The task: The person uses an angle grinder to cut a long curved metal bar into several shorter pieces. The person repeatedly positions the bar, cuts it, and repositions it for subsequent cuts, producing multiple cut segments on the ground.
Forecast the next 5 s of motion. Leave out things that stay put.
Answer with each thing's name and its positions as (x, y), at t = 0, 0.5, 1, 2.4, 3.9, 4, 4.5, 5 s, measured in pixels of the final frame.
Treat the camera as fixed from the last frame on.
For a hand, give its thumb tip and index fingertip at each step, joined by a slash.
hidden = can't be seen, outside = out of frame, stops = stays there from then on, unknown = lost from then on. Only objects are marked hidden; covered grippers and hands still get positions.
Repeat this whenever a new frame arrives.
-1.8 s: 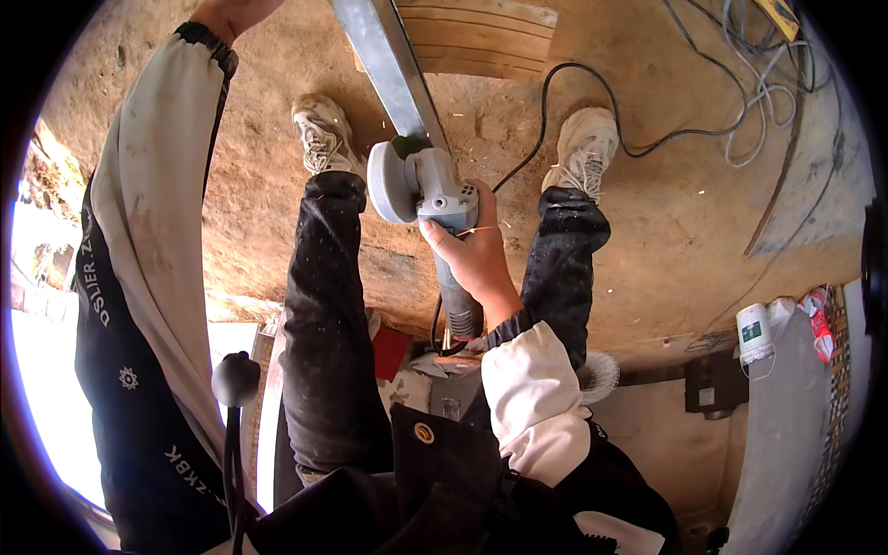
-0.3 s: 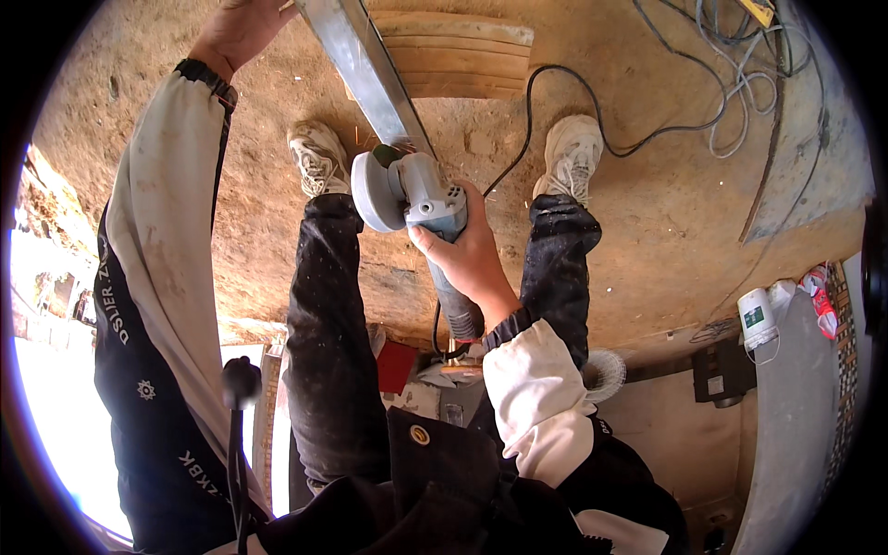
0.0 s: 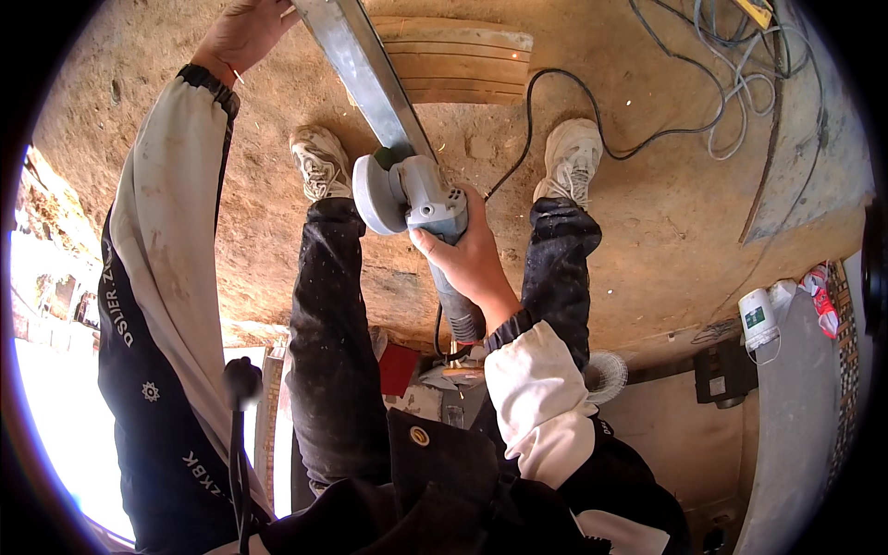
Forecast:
blue-grey corded angle grinder: (433, 236) (431, 233) (431, 231) (426, 219) (419, 208) (419, 208) (488, 192) (539, 344)
long silver metal bar: (375, 89) (371, 85) (371, 81) (352, 46) (351, 42) (351, 41) (385, 131) (385, 131)
left hand: outside outside outside outside outside outside (217, 101)/(223, 85) (275, 353)/(258, 325)
right hand: (414, 233)/(449, 186) (411, 230)/(449, 180) (410, 226)/(450, 176) (405, 216)/(447, 165) (396, 208)/(441, 157) (396, 207)/(441, 158) (468, 180)/(499, 138) (618, 326)/(559, 258)

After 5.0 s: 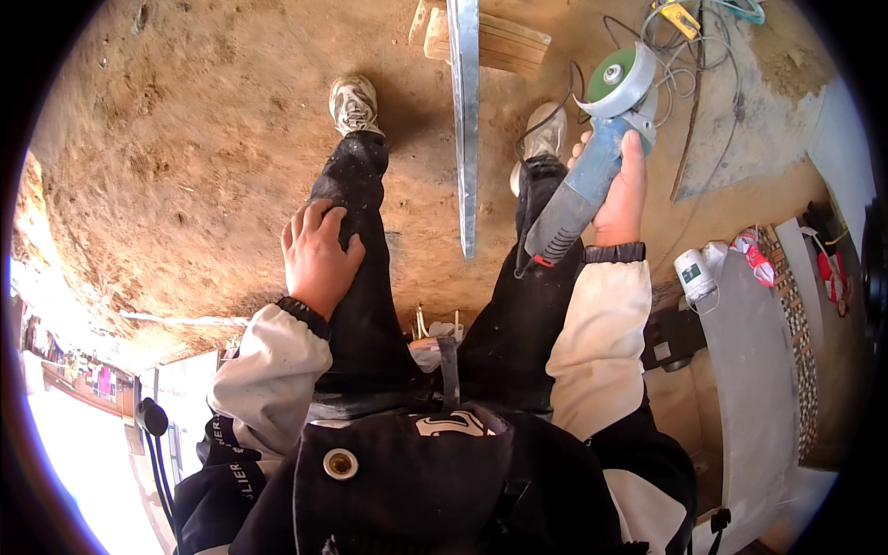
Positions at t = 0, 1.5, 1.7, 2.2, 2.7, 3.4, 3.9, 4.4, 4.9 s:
blue-grey corded angle grinder: (597, 164) (639, 185) (654, 192) (625, 185) (634, 183) (705, 131) (631, 146) (647, 167) (664, 165)
long wooden plank: (490, 42) (490, 42) (490, 42) (490, 42) (490, 42) (490, 42) (492, 34) (502, 42) (527, 45)
left hand: (350, 237)/(336, 208) (372, 182)/(361, 157) (345, 190)/(339, 171) (337, 195)/(329, 175) (340, 198)/(332, 178) (431, 222)/(404, 201) (505, 66)/(530, 30) (512, 69)/(549, 42) (553, 61)/(575, 40)
right hand: (636, 133)/(598, 125) (687, 173)/(649, 157) (703, 182)/(663, 162) (664, 171)/(625, 158) (673, 166)/(641, 155) (689, 151)/(731, 139) (616, 144)/(646, 148) (648, 156)/(663, 166) (671, 152)/(677, 159)

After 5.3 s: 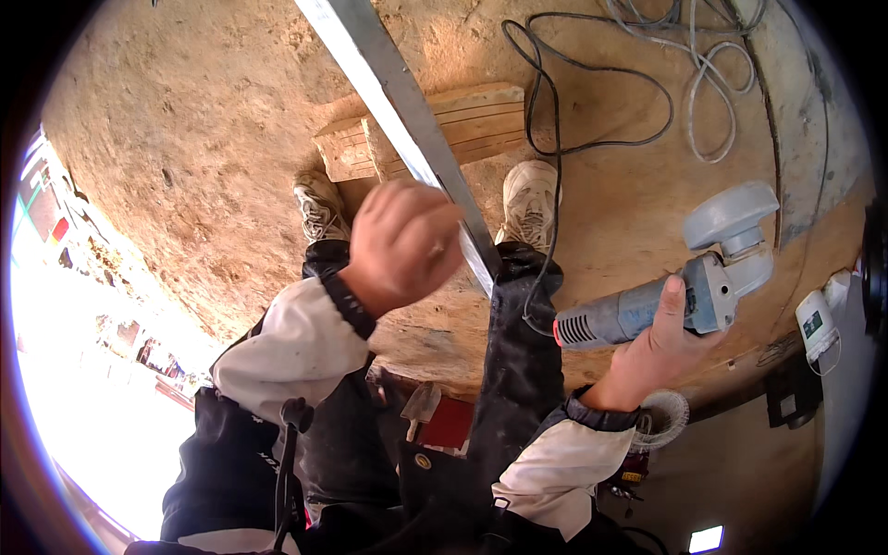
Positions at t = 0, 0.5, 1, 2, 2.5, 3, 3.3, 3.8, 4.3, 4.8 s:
blue-grey corded angle grinder: (680, 291) (673, 287) (661, 279) (661, 279) (659, 277) (667, 264) (670, 266) (669, 268) (656, 255) (656, 258)
long silver metal bar: (408, 128) (408, 128) (408, 128) (408, 128) (408, 128) (402, 145) (399, 137) (395, 148) (431, 175) (405, 169)
long wooden plank: (455, 128) (449, 131) (450, 112) (427, 74) (412, 74) stops
left hand: (447, 218)/(461, 209) (387, 147)/(394, 118) (371, 179)/(363, 135) (333, 102)/(327, 79) (373, 191)/(324, 176) (357, 43)/(267, 80) (367, 47)/(277, 86) (338, 61)/(331, 57) (384, 34)/(384, 41) (346, 48)/(274, 78)
right hand: (681, 275)/(713, 271) (675, 265)/(710, 263) (660, 260)/(699, 254) (654, 260)/(701, 253) (658, 254)/(699, 248) (647, 255)/(702, 249) (649, 259)/(701, 256) (646, 257)/(701, 252) (630, 239)/(696, 224) (643, 236)/(696, 222)

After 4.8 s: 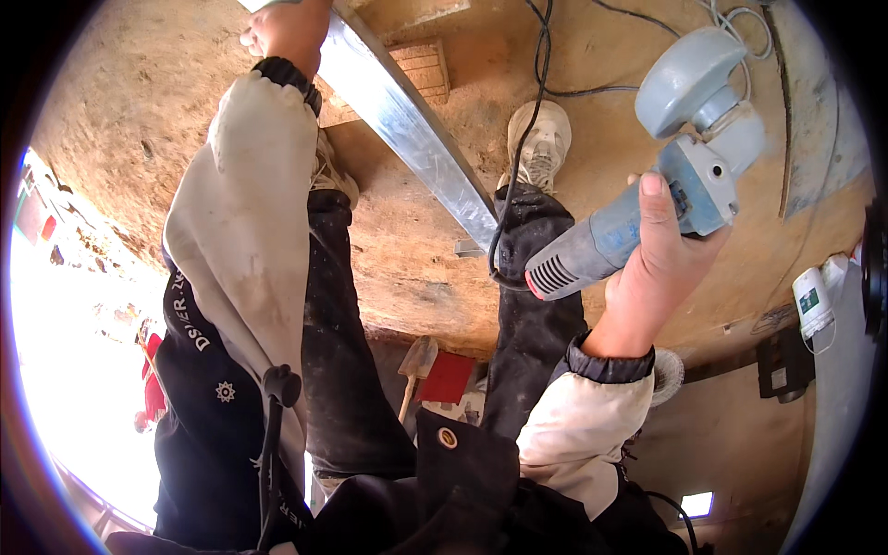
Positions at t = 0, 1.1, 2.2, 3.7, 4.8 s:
blue-grey corded angle grinder: (659, 194) hidden (497, 29) (448, 34) (445, 25)
long silver metal bar: (388, 104) (349, 157) (416, 196) (341, 152) (328, 112)
left hand: outside/(257, 26) (521, 336)/(517, 325) (428, 205)/(430, 200) (413, 181)/(434, 181) (416, 179)/(426, 176)

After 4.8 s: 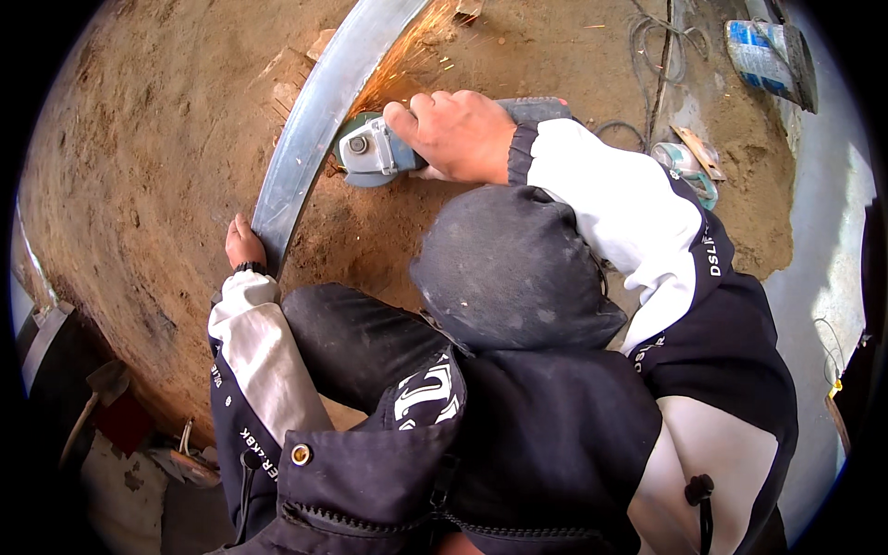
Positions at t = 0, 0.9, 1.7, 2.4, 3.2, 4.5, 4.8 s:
blue-grey corded angle grinder: (409, 143) (397, 146) (403, 141) (403, 137) (407, 132) (415, 122) (416, 123)
long silver metal bar: (319, 111) (319, 104) (323, 96) (322, 90) (323, 83) stops
right hand: (424, 163)/(400, 114) (409, 154)/(385, 117) (416, 159)/(399, 111) (414, 159)/(399, 107) (417, 154)/(401, 100) (420, 149)/(411, 91) (419, 149)/(414, 93)

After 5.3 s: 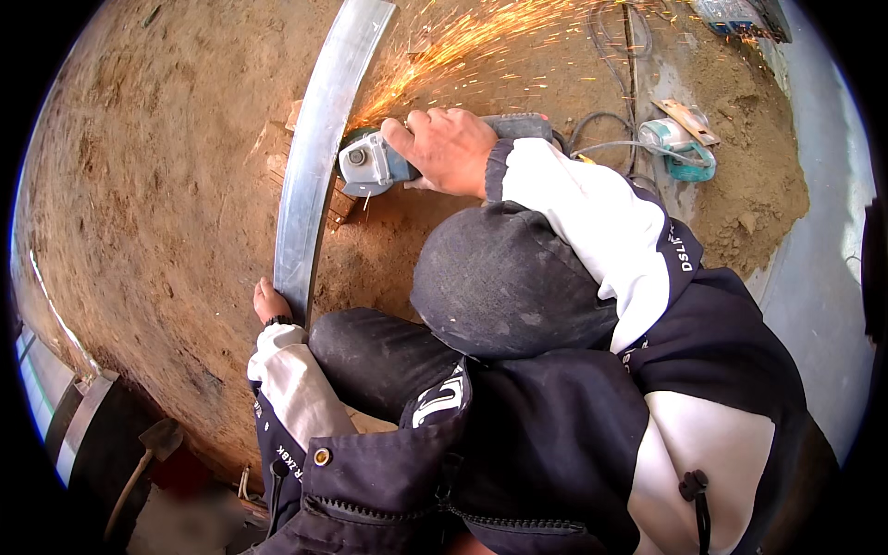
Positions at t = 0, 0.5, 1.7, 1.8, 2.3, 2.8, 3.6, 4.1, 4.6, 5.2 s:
blue-grey corded angle grinder: (405, 155) (403, 150) (485, 108) (485, 101) (588, 27) (615, 120) (509, 225) (474, 237) (454, 237) (414, 236)
long silver metal bar: (315, 139) (313, 139) (303, 147) (299, 151) (311, 170) (305, 168) (304, 187) (311, 208) (298, 193) (311, 188)
left hand: (261, 277)/(266, 279) (261, 277)/(265, 280) (254, 276)/(259, 285) (244, 271)/(247, 278) (217, 157)/(202, 159) (346, 61)/(273, 53) (377, 49)/(336, 48) (394, 41)/(377, 48) (355, 27)/(346, 38) (334, 40)/(313, 23)
right hand: (414, 181)/(395, 127) (415, 176)/(395, 121) (469, 131)/(497, 89) (468, 124)/(496, 84) (565, 22)/(592, 22) (608, 94)/(613, 107) (527, 195)/(529, 214) (488, 196)/(498, 212) (459, 208)/(469, 221) (443, 204)/(407, 223)

